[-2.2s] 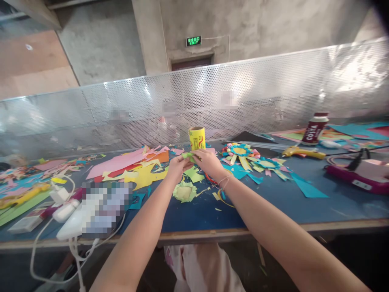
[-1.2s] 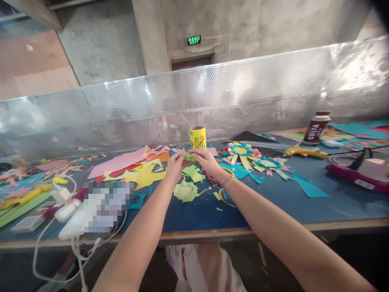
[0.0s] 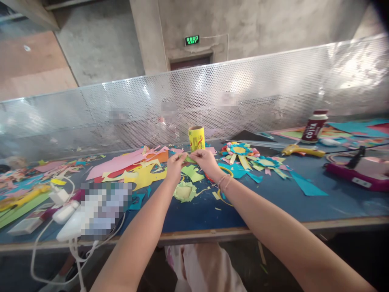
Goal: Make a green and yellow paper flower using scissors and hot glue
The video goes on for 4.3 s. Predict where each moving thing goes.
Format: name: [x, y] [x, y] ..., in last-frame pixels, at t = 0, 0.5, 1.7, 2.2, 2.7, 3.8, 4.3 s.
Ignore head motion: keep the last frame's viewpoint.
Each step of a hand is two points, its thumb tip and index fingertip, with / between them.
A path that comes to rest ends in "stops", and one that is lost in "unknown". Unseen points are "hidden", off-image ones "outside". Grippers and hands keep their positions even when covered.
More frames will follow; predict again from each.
right hand: [188, 155]/[190, 159] [189, 157]/[184, 154] [193, 154]/[191, 155] [192, 153]/[192, 154] [192, 153]/[195, 154] [189, 154]/[190, 157] [190, 157]/[186, 160]

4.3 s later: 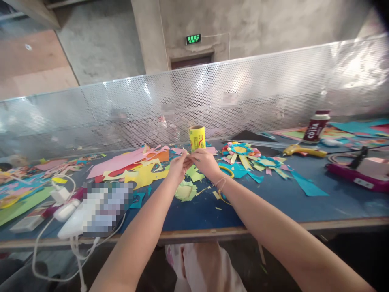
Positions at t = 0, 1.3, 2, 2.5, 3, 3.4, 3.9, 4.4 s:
left hand: [187, 149]/[189, 156] [192, 159]/[187, 157] [190, 157]/[185, 155] [189, 157]/[185, 156] [192, 158]/[188, 158] [190, 159]/[187, 156] [191, 158]/[186, 157] [190, 155]/[187, 158]

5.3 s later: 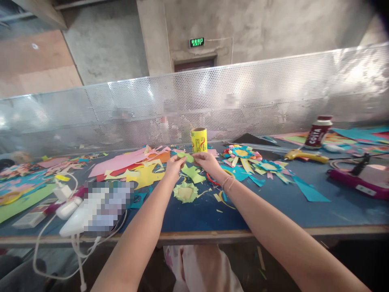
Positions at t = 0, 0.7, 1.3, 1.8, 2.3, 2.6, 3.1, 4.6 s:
small green paper strip: [185, 157] [188, 158] [196, 160] [196, 158] [195, 161] [203, 154] [197, 157] [188, 158]
green and yellow paper flower: [185, 192] [185, 192] [185, 193] [185, 192] [188, 183] [191, 167] [190, 164] [186, 166]
left hand: [188, 156]/[186, 156] [191, 164]/[189, 159] [186, 190]/[182, 182] [184, 190]/[184, 182] [190, 179]/[188, 174] [192, 164]/[186, 161] unknown
right hand: [194, 160]/[190, 157] [192, 161]/[189, 160] [199, 160]/[196, 158] [195, 163]/[196, 162] [194, 160]/[195, 159] [199, 156]/[201, 153] [199, 157]/[201, 154] [191, 160]/[192, 157]

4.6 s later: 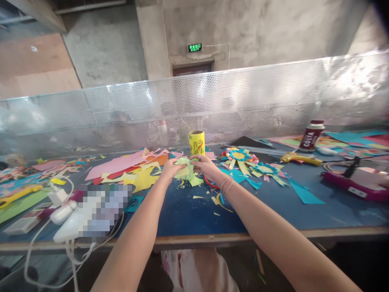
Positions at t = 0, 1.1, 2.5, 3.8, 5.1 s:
right hand: [189, 163]/[190, 159] [190, 161]/[191, 160] [189, 166]/[190, 163] [189, 164]/[193, 165] [194, 154]/[194, 158]

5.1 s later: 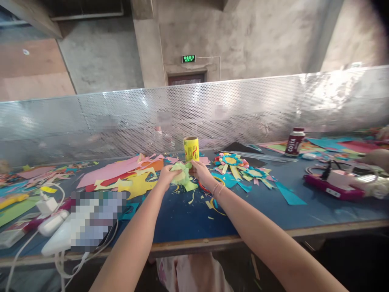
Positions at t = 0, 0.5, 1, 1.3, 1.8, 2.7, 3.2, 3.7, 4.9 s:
small green paper strip: [181, 165] [186, 169] [189, 165] [190, 164] [183, 163] [177, 168] hidden hidden hidden
green and yellow paper flower: [179, 174] [179, 175] [182, 179] [184, 183] [184, 183] [184, 183] [185, 179] [188, 214] [188, 214]
jagged green paper sheet: [190, 185] [190, 185] [190, 185] [190, 185] [190, 185] [190, 185] [175, 177] [179, 179] hidden
right hand: [189, 160]/[188, 164] [185, 165]/[186, 167] [189, 162]/[191, 159] [191, 160]/[191, 159] [185, 165]/[185, 162] [185, 170]/[186, 173] [187, 177]/[186, 173] [185, 181]/[188, 175] [205, 183]/[203, 178]

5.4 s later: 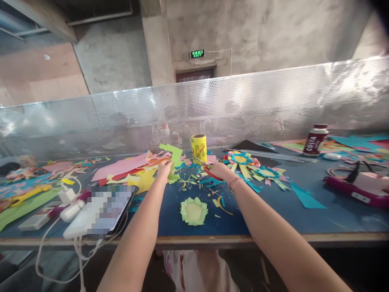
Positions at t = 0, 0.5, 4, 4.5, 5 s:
red-handled scissors: [205, 172] [200, 165] stops
left hand: [172, 161]/[172, 163] [168, 160]/[168, 164] [177, 158]/[179, 158] [178, 158]/[180, 158] [168, 155]/[171, 153]

